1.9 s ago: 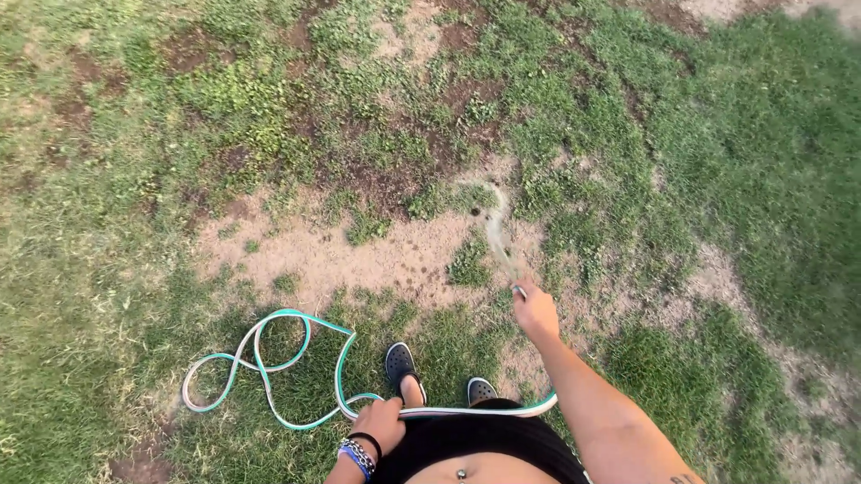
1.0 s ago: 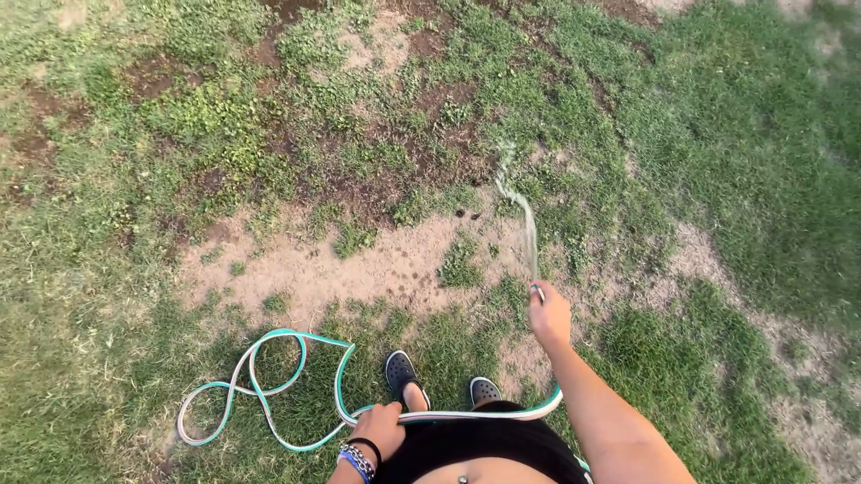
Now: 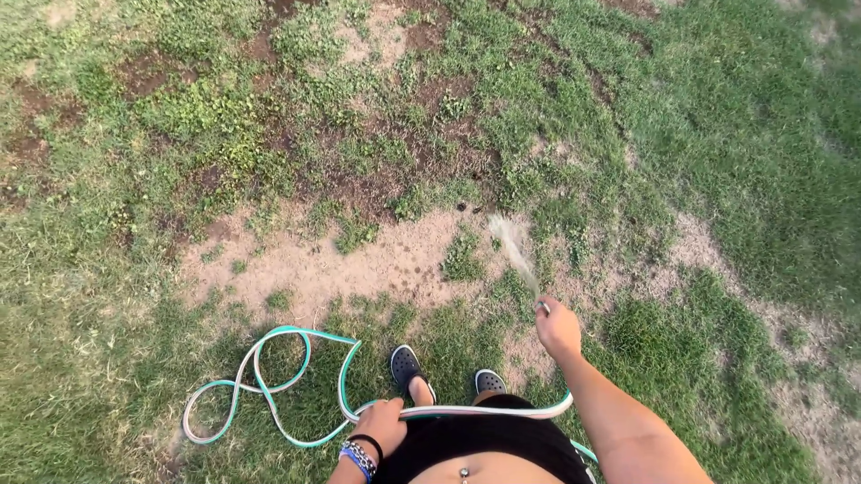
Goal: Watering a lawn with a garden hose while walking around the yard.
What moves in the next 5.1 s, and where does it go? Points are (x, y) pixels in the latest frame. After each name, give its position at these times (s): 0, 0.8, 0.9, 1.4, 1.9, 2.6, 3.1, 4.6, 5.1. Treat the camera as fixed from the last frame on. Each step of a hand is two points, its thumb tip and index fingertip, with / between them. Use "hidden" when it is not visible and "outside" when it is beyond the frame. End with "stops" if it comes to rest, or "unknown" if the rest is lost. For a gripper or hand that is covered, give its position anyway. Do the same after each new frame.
green and white garden hose: (441, 410) (423, 409) (420, 408) (413, 404) (402, 395) (368, 269) (347, 220) (296, 206) (304, 210)
left hand: (394, 421)/(398, 420) (380, 421)/(382, 415) (377, 421)/(380, 414) (369, 419)/(376, 414) (361, 412)/(364, 407) (341, 305)/(337, 302) (318, 251)/(310, 245) unknown
right hand: (539, 308)/(537, 299) (488, 287)/(488, 278) (483, 282)/(480, 276) (469, 294)/(466, 294) (437, 249)/(433, 246) (407, 55)/(399, 49) (388, 62)/(388, 52) (324, 73)/(321, 76) (390, 79)/(388, 77)

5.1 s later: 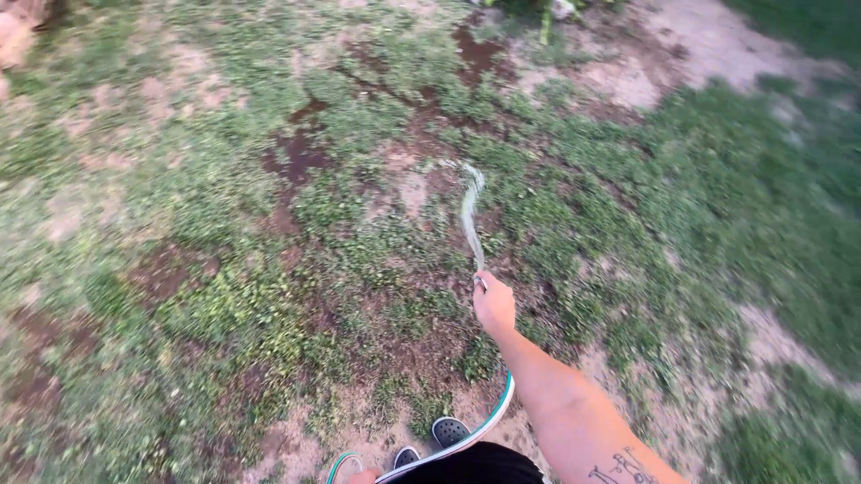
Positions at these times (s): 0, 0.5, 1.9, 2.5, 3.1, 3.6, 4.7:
green and white garden hose: (424, 461) (435, 471) outside outside outside outside outside
right hand: (479, 285)/(472, 280) (487, 318)/(478, 315) (428, 288)/(420, 284) (412, 315)/(405, 314) (423, 334)/(414, 328) (443, 336)/(433, 333) (474, 338)/(468, 329)

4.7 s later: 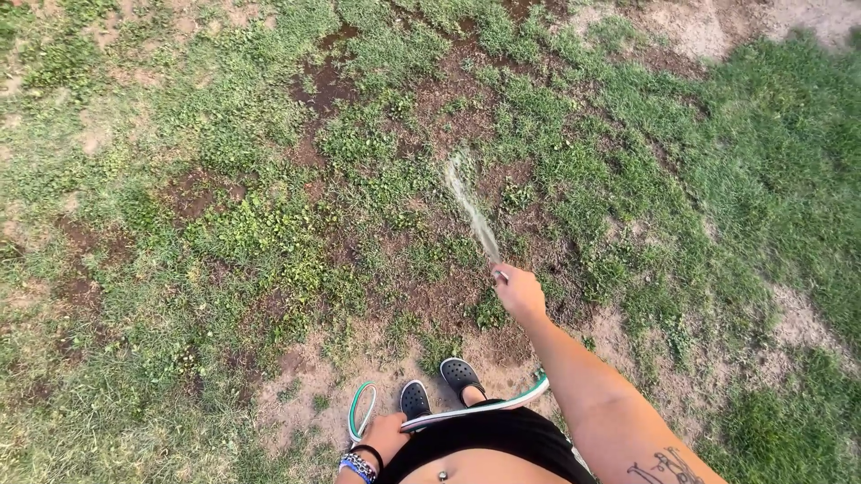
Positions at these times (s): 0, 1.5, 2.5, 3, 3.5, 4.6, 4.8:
green and white garden hose: (444, 415) (440, 406) (424, 386) (406, 387) (391, 399) (399, 400) (400, 400)
left hand: (409, 434)/(407, 433) (424, 426)/(415, 430) (404, 430)/(406, 414) (384, 430)/(390, 414) (374, 437)/(378, 429) (379, 441)/(384, 431) (384, 440)/(387, 429)
right hand: (498, 281)/(492, 271) (439, 283)/(431, 282) (352, 220)/(344, 220) (342, 238)/(335, 234) (331, 251)/(322, 256) (338, 250)/(333, 253) (330, 256)/(324, 257)

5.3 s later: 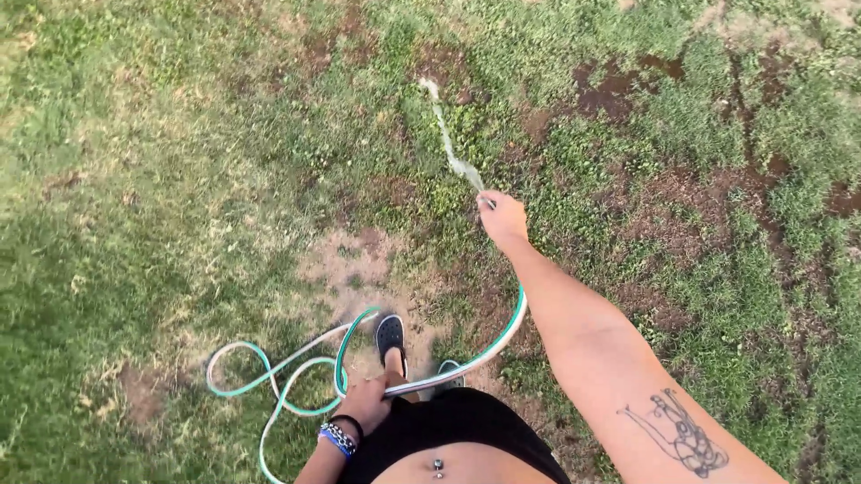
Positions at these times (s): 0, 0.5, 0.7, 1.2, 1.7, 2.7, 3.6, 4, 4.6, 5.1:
green and white garden hose: (425, 384) (434, 390) (436, 363) (400, 273) (337, 248) (334, 270) (341, 295) (356, 307) (433, 317) (463, 350)
left hand: (385, 400)/(387, 390) (392, 409)/(399, 392) (403, 389)/(399, 375) (392, 316)/(388, 302) (311, 274)/(301, 279) (341, 309)/(340, 307) (336, 341)/(333, 341) (339, 348)/(340, 348) (411, 359)/(408, 357) (435, 392)/(428, 385)
right hand: (480, 205)/(475, 198) (480, 191)/(474, 183) (479, 128)/(468, 122) outside/(450, 0) (367, 114)/(368, 106) (270, 104)/(265, 104) (275, 142)/(270, 142) (310, 148)/(303, 146) (382, 143)/(371, 139) (429, 177)/(416, 172)

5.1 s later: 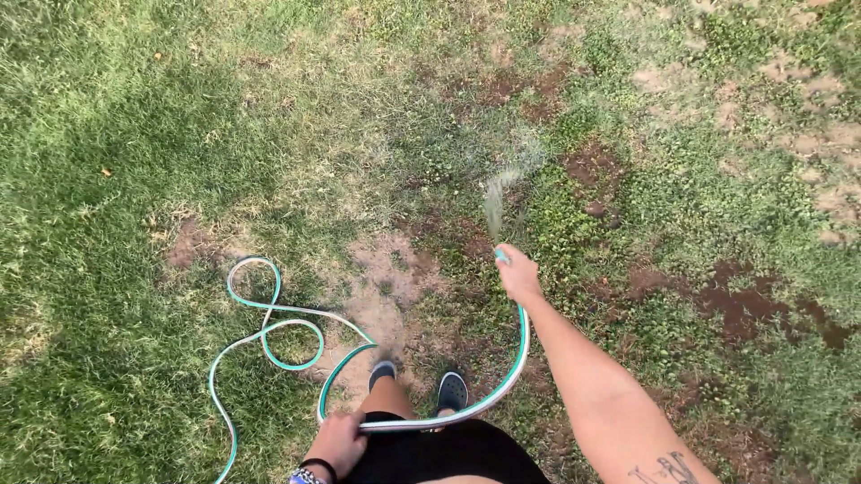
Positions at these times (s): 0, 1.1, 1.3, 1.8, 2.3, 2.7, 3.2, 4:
green and white garden hose: (410, 425) (338, 471) (335, 473) (339, 471) (337, 463) (335, 440) (336, 398) (402, 298)
left hand: (364, 436)/(364, 423) outside/(300, 481) outside/(301, 479) outside/(301, 483) (301, 482)/(302, 476) (302, 461)/(303, 456) (313, 440)/(315, 437) (366, 322)/(352, 322)
right hand: (499, 262)/(492, 248) (433, 312)/(430, 298) (407, 310)/(400, 299) (406, 313)/(403, 301) (384, 304)/(379, 293) (355, 270)/(349, 268) (309, 228)/(301, 227) (314, 173)/(305, 178)

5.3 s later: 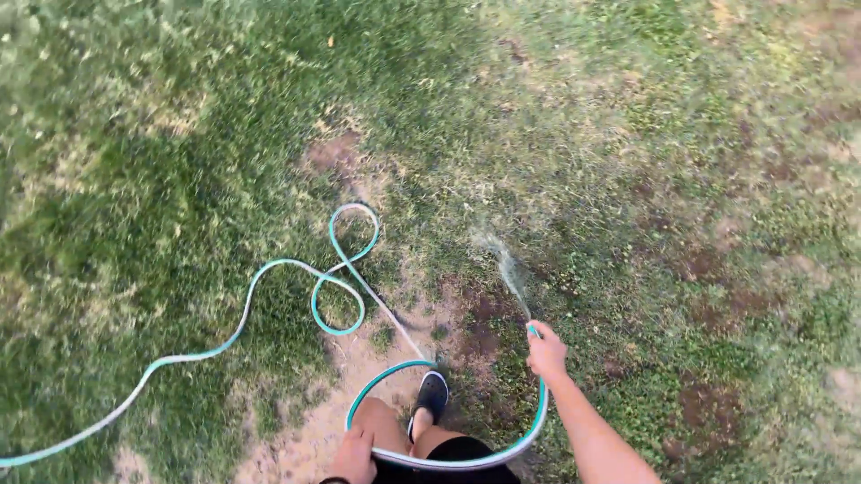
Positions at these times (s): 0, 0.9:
green and white garden hose: (422, 464) (386, 404)
left hand: (368, 451)/(374, 439) (347, 418)/(338, 410)
right hand: (531, 332)/(527, 320) (598, 274)/(603, 254)

